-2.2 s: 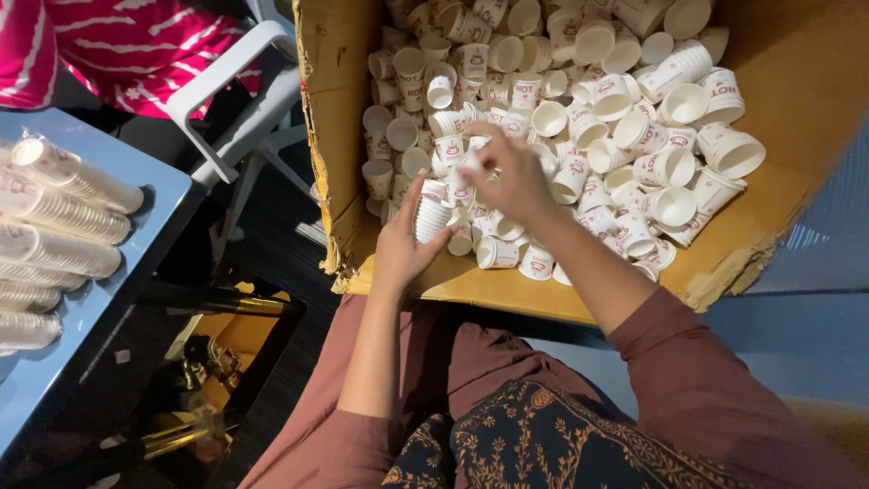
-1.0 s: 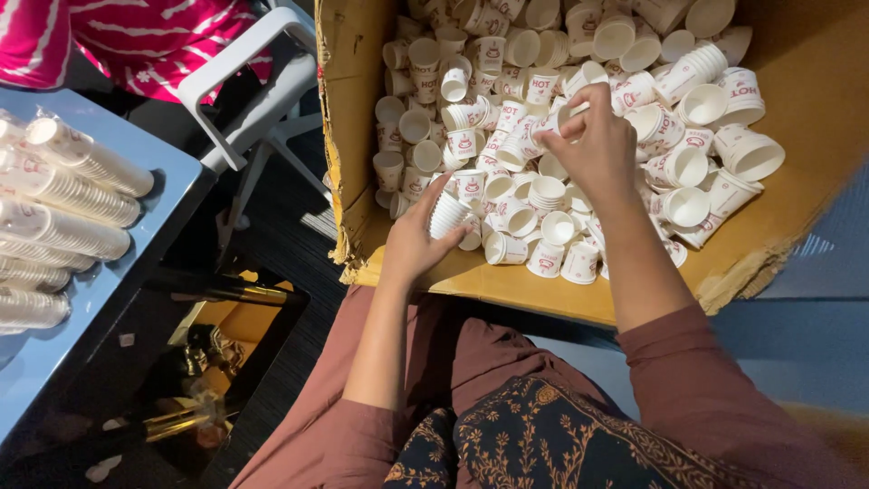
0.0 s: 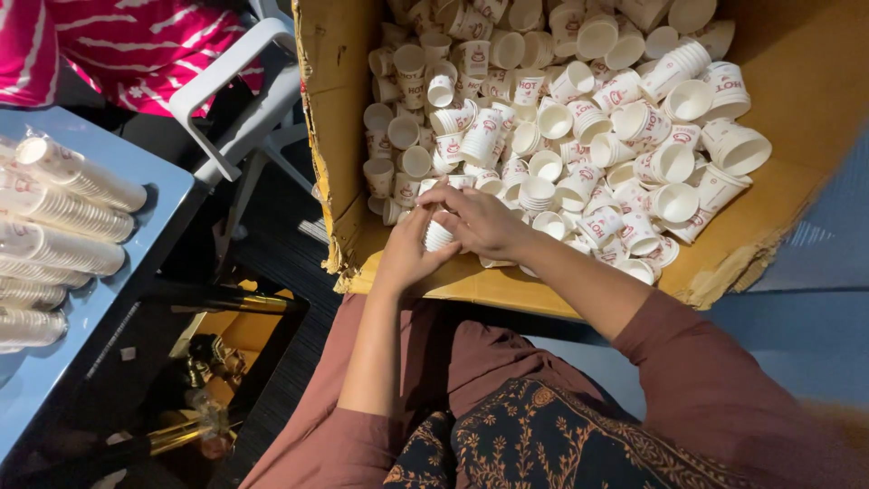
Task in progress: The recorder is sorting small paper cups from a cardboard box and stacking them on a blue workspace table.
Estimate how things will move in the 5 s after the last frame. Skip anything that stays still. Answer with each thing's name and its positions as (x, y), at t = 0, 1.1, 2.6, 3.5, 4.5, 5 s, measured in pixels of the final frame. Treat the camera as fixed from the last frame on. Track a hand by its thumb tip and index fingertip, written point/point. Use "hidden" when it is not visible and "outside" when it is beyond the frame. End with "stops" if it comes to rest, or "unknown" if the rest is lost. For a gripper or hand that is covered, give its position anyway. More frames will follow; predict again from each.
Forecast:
stack of white paper cups: (440, 231) (442, 220) (443, 213) (443, 224) (446, 220) (447, 214)
left hand: (458, 245)/(441, 196) (463, 235)/(439, 181) (460, 232)/(436, 176) (463, 242)/(441, 188) (462, 242)/(441, 181) (461, 235)/(440, 178)
right hand: (435, 218)/(423, 198) (517, 151)/(543, 107) (512, 149)/(516, 111) (455, 198)/(443, 173) (449, 190)/(443, 172) (505, 167)/(520, 134)

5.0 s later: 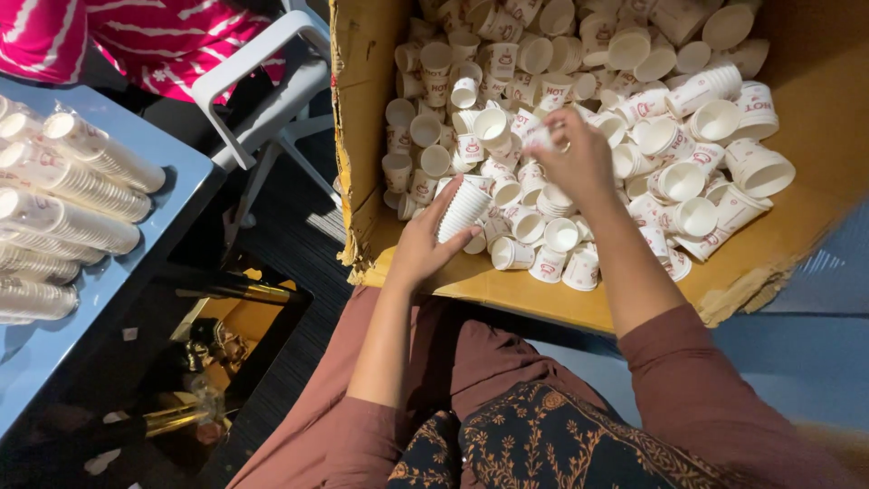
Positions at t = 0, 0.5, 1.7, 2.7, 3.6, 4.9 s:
right hand: (521, 167)/(538, 135) (500, 152)/(508, 117) (485, 178)/(483, 177) (532, 127)/(574, 94) (423, 177)/(420, 148) (544, 137)/(567, 108)

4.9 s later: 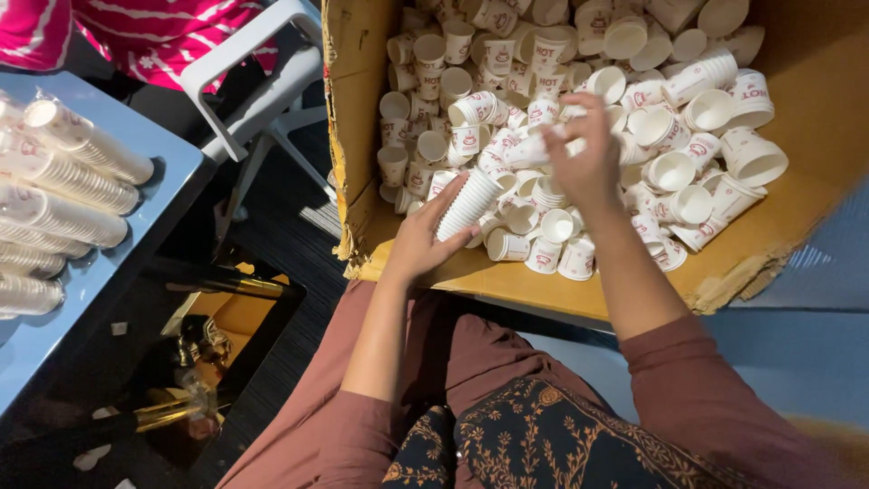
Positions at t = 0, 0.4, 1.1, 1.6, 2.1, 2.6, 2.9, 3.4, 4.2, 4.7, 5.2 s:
stack of white paper cups: (468, 205) (469, 206) (465, 202) (465, 201) (449, 184) (446, 237) (448, 226) (99, 435) outside outside outside
left hand: (476, 232)/(463, 174) (475, 234)/(464, 177) (470, 230)/(458, 172) (471, 231)/(456, 172) (454, 230)/(435, 166) (443, 278)/(384, 219) (443, 267)/(413, 233) (88, 448)/(45, 462) outside outside outside
right hand: (543, 130)/(566, 99) (533, 89)/(541, 66) (512, 147)/(535, 140) (519, 153)/(554, 146) (440, 237)/(458, 151) (474, 225)/(441, 200) (508, 271)/(468, 237) (432, 273)/(400, 234) unknown

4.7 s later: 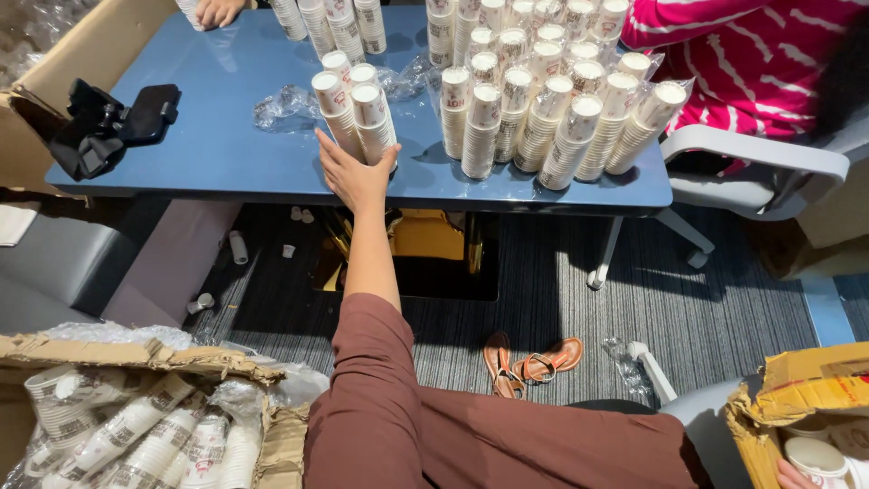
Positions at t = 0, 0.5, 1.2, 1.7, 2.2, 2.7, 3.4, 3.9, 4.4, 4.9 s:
stack of white paper cups: (373, 125) (364, 129) (353, 107) stops
left hand: (400, 148)/(314, 131) (402, 155)/(320, 138) outside outside outside outside/(856, 474) outside outside outside outside

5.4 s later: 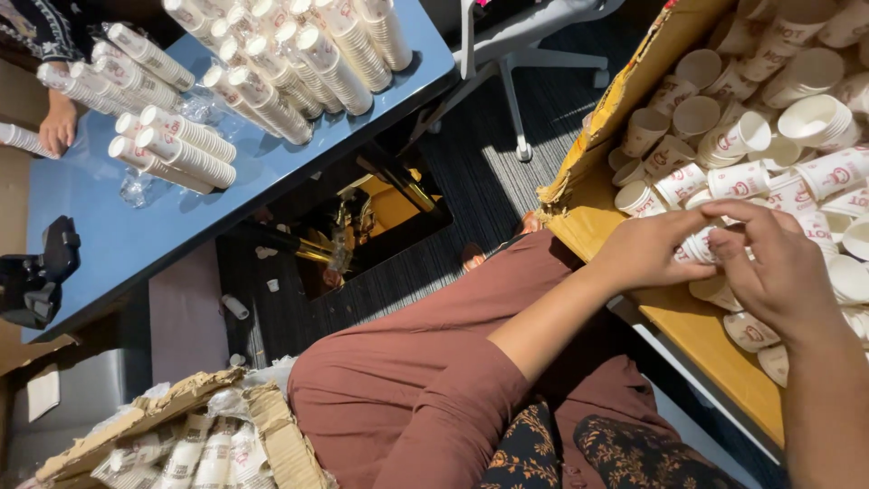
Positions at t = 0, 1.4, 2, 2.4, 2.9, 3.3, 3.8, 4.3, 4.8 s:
short stack of white paper cups: (698, 247) (692, 234) (697, 245) (692, 231) (697, 233) (701, 235) (697, 237) (715, 259) (693, 235)
left hand: (710, 266)/(716, 201) (727, 251)/(705, 199) (719, 274)/(713, 232) (728, 248)/(698, 209) (719, 282)/(716, 241) (733, 260)/(713, 214) (732, 261)/(709, 214) (731, 296)/(753, 223) (725, 253)/(705, 203)
right hand: (711, 235)/(717, 212) (764, 232)/(785, 212) (708, 245)/(718, 204) (765, 229)/(784, 209) (699, 234)/(714, 217) (757, 243)/(775, 228) (783, 228)/(793, 223) (740, 254)/(740, 224) (795, 221)/(807, 220)

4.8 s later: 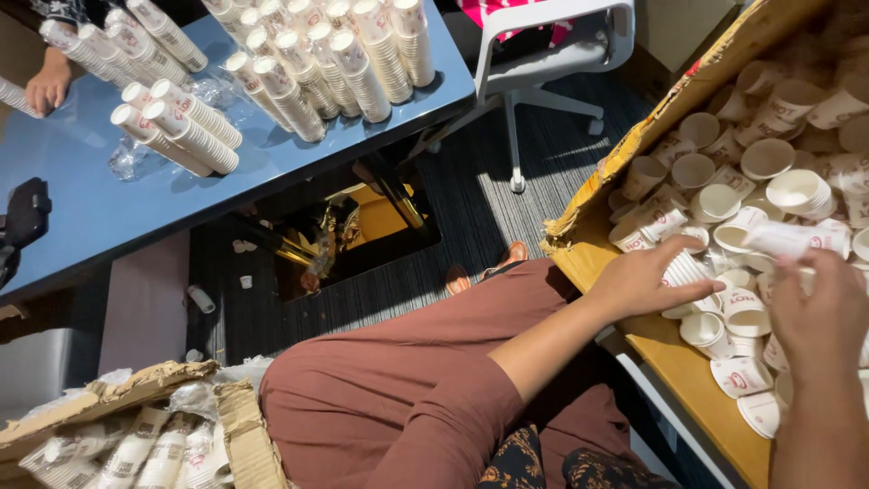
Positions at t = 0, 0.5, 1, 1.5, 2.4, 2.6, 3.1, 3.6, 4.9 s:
short stack of white paper cups: (686, 273) (691, 287) (692, 279) (692, 281) (691, 281) (683, 297) (696, 278) (695, 273) (688, 270)
left hand: (715, 292)/(698, 245) (714, 321)/(728, 256) (715, 300)/(698, 261) (716, 303)/(700, 259) (716, 303)/(710, 244) (707, 324)/(722, 262) (717, 302)/(712, 253) (717, 297)/(701, 245) (710, 292)/(705, 223)
right hand: (775, 270)/(784, 271) (727, 278)/(722, 298) (804, 287)/(804, 279) (771, 283)/(809, 280) (791, 276)/(812, 288) (701, 280)/(707, 258) (767, 303)/(818, 283) (758, 281)/(792, 252) (767, 266)/(830, 248)

